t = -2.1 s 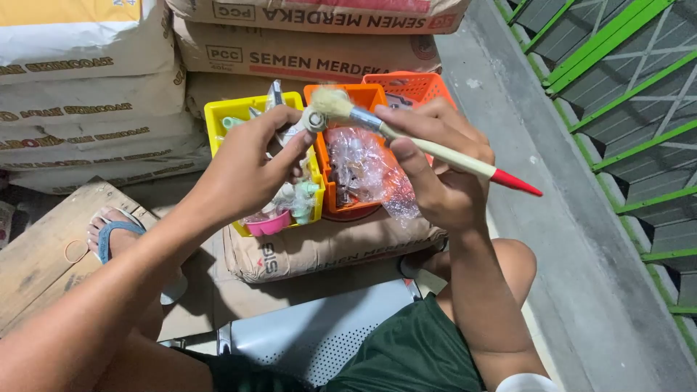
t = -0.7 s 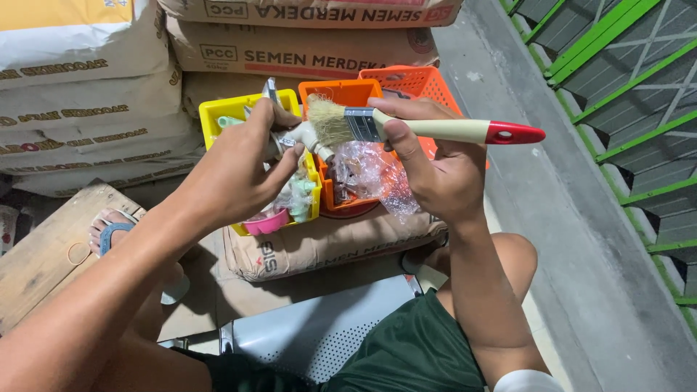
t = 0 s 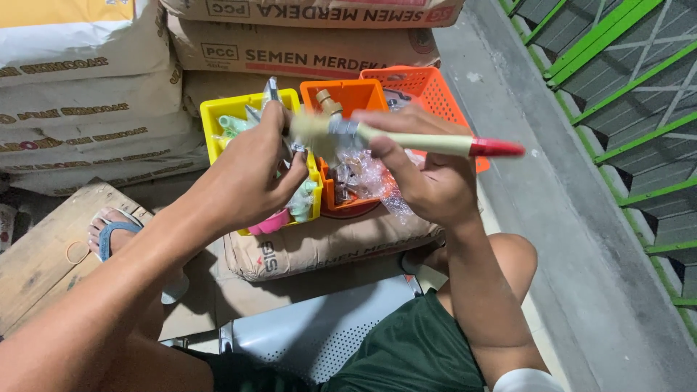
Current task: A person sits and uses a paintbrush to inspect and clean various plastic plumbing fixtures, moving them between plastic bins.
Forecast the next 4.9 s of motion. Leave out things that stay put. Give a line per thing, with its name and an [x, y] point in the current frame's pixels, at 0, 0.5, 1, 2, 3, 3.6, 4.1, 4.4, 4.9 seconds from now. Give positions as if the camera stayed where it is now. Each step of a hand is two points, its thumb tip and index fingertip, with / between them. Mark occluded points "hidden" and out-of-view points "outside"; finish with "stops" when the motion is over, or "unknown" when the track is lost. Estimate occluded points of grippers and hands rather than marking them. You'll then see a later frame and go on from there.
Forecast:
paintbrush with red-tipped cream handle: [405, 139] [430, 125] [421, 134] [422, 101] [358, 135] [384, 142] [318, 75] [277, 77] [285, 129]
white plastic faucet with brass end: [303, 136] [318, 137] [312, 117] [345, 135] [339, 82] [479, 35] [366, 117] [356, 148] [365, 157]
left hand: [300, 160]/[294, 134] [302, 152]/[300, 124] [296, 128]/[287, 120] [308, 150]/[318, 148] [307, 177]/[326, 166] [349, 184]/[353, 187] [313, 126]/[310, 109] [316, 114]/[312, 93] [320, 143]/[312, 125]
right hand: [370, 138]/[356, 114] [395, 113]/[382, 95] [385, 134]/[371, 117] [394, 126]/[369, 107] [317, 140]/[321, 141] [478, 66]/[448, 59] [389, 129]/[377, 139] [369, 148]/[365, 159] [391, 142]/[374, 152]

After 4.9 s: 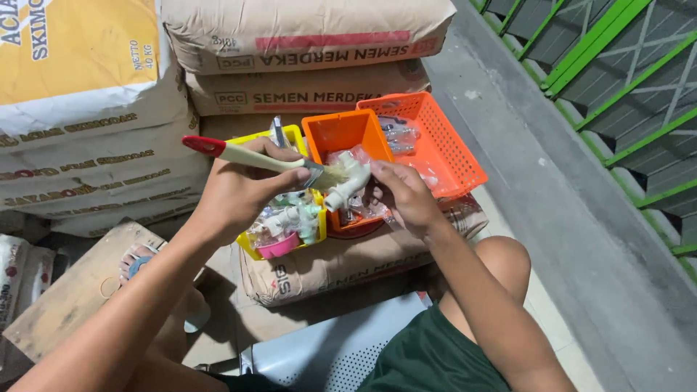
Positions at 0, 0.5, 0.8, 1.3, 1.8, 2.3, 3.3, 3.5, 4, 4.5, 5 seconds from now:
paintbrush with red-tipped cream handle: [272, 163] [292, 162] [287, 160] [292, 173] [291, 172] [315, 191] [309, 183] [289, 156] [278, 160] [275, 157] [286, 167]
white plastic faucet with brass end: [351, 181] [352, 199] [346, 204] [354, 197] [357, 195] [359, 201] [361, 208] [330, 221] [355, 195] [348, 194] [345, 200]
left hand: [304, 173]/[297, 158] [326, 179]/[328, 158] [323, 185]/[325, 161] [326, 191]/[324, 174] [327, 181]/[324, 168] [339, 204]/[338, 190] [334, 198]/[334, 181] [323, 180]/[323, 165] [305, 178]/[308, 162] [310, 176]/[312, 157] [318, 183]/[319, 164]
right hand: [373, 166]/[359, 176] [372, 176]/[356, 176] [375, 179]/[362, 178] [373, 185]/[362, 184] [374, 204]/[370, 192] [371, 215]/[369, 206] [363, 214]/[357, 207] [360, 220]/[355, 214] [377, 206]/[370, 194] [372, 201]/[366, 191] [372, 203]/[367, 196]

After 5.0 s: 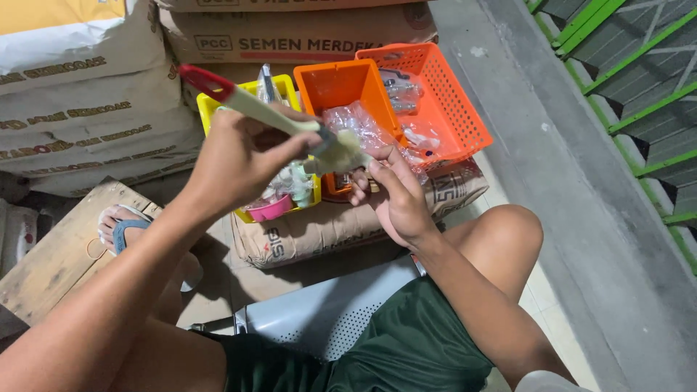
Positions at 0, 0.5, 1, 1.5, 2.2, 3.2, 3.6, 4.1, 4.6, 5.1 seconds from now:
paintbrush with red-tipped cream handle: [278, 121] [286, 113] [290, 121] [303, 130] [325, 157] [304, 137] [302, 135] [284, 120] [274, 116] [267, 118]
white plastic faucet with brass end: [343, 161] [343, 169] [361, 157] [366, 164] [373, 152] [372, 177] [367, 185] [342, 185] [359, 153] [362, 142]
left hand: [314, 140]/[315, 118] [322, 138]/[326, 117] [324, 143]/[325, 122] [328, 145]/[331, 122] [340, 165]/[349, 146] [338, 161]/[345, 139] [337, 160]/[343, 137] [322, 140]/[329, 113] [312, 134]/[314, 112] [306, 135]/[310, 111]
right hand: [373, 164]/[367, 157] [373, 172]/[368, 164] [371, 169]/[372, 159] [366, 175]/[377, 164] [395, 151]/[390, 148] [393, 147]/[392, 154] [390, 153]/[384, 159] [372, 171]/[363, 166] [371, 164]/[370, 152] [381, 152]/[377, 145]

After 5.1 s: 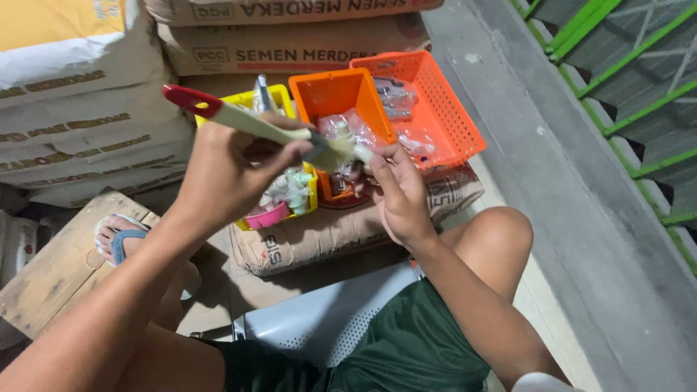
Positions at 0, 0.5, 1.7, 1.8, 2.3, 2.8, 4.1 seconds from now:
paintbrush with red-tipped cream handle: [264, 130] [277, 137] [245, 115] [247, 115] [272, 129] [242, 95] [274, 145]
left hand: [302, 146]/[305, 122] [312, 157]/[315, 133] [293, 133]/[296, 111] [293, 133]/[296, 113] [309, 141]/[315, 126] [271, 100]/[295, 101] [306, 155]/[311, 136]
right hand: [376, 160]/[371, 154] [377, 162]/[374, 156] [368, 169]/[368, 158] [370, 167]/[370, 159] [376, 166]/[374, 159] [374, 165]/[373, 158] [382, 171]/[385, 160]

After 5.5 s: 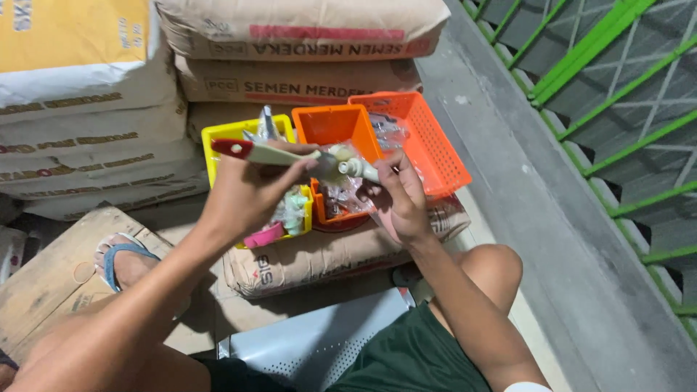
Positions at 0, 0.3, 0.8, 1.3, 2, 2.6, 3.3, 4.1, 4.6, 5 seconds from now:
paintbrush with red-tipped cream handle: [285, 158] [289, 156] [287, 150] [282, 153] [272, 154] [292, 158] [277, 144] [325, 179] [335, 162] [384, 136]
white plastic faucet with brass end: [357, 169] [356, 169] [359, 168] [362, 152] [351, 165] [358, 160] [351, 155] [324, 203] [322, 157] [297, 146]
left hand: [311, 162]/[317, 143] [310, 160]/[315, 142] [308, 156]/[311, 139] [308, 162]/[310, 143] [306, 167]/[308, 146] [316, 164]/[324, 149] [305, 156]/[311, 138] [344, 183]/[344, 192] [346, 169]/[348, 170] [306, 173]/[323, 105]
right hand: [381, 165]/[378, 167] [377, 170]/[380, 171] [379, 174]/[385, 173] [380, 167]/[385, 166] [360, 179]/[367, 174] [375, 166]/[375, 169] [357, 192]/[367, 183] [345, 209]/[346, 186] [349, 184]/[339, 180] [384, 164]/[377, 162]

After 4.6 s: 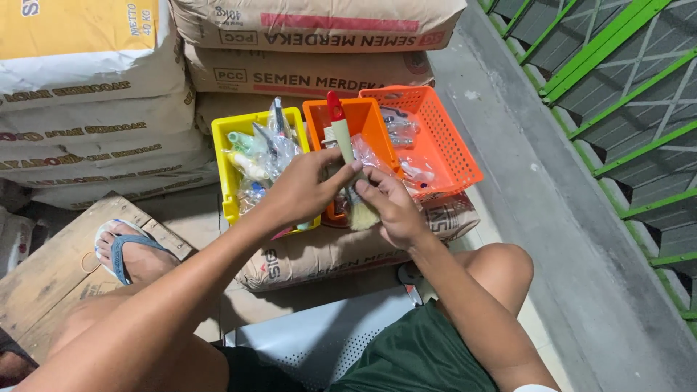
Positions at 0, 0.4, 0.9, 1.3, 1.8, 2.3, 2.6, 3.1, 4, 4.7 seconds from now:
paintbrush with red-tipped cream handle: [347, 159] [398, 132] [387, 168] [361, 167] [265, 137] [274, 142] stops
white plastic faucet with brass end: [332, 152] [308, 142] [306, 157] [276, 123] [219, 82] [264, 105] [337, 125] [431, 138] [425, 233] hidden
clear plastic bag: [374, 201] [374, 201] [374, 201] [374, 201] [374, 201] [374, 201] [374, 201] [374, 201] [369, 104] [325, 121]
left hand: [356, 165]/[357, 166] [316, 169]/[335, 99] [312, 187]/[299, 116] [278, 134]/[289, 126] [226, 91]/[238, 74] [270, 116]/[269, 110] [339, 126]/[338, 125] [379, 196]/[386, 164] [351, 137]/[336, 131] [312, 153]/[288, 154]
right hand: [359, 180]/[348, 176] [394, 160]/[387, 158] [378, 167]/[389, 171] [350, 177]/[357, 176] [266, 146]/[283, 161] [287, 155]/[303, 145] [344, 168]/[339, 125] [432, 148]/[432, 149] [422, 188]/[408, 176] [388, 225]/[351, 221]

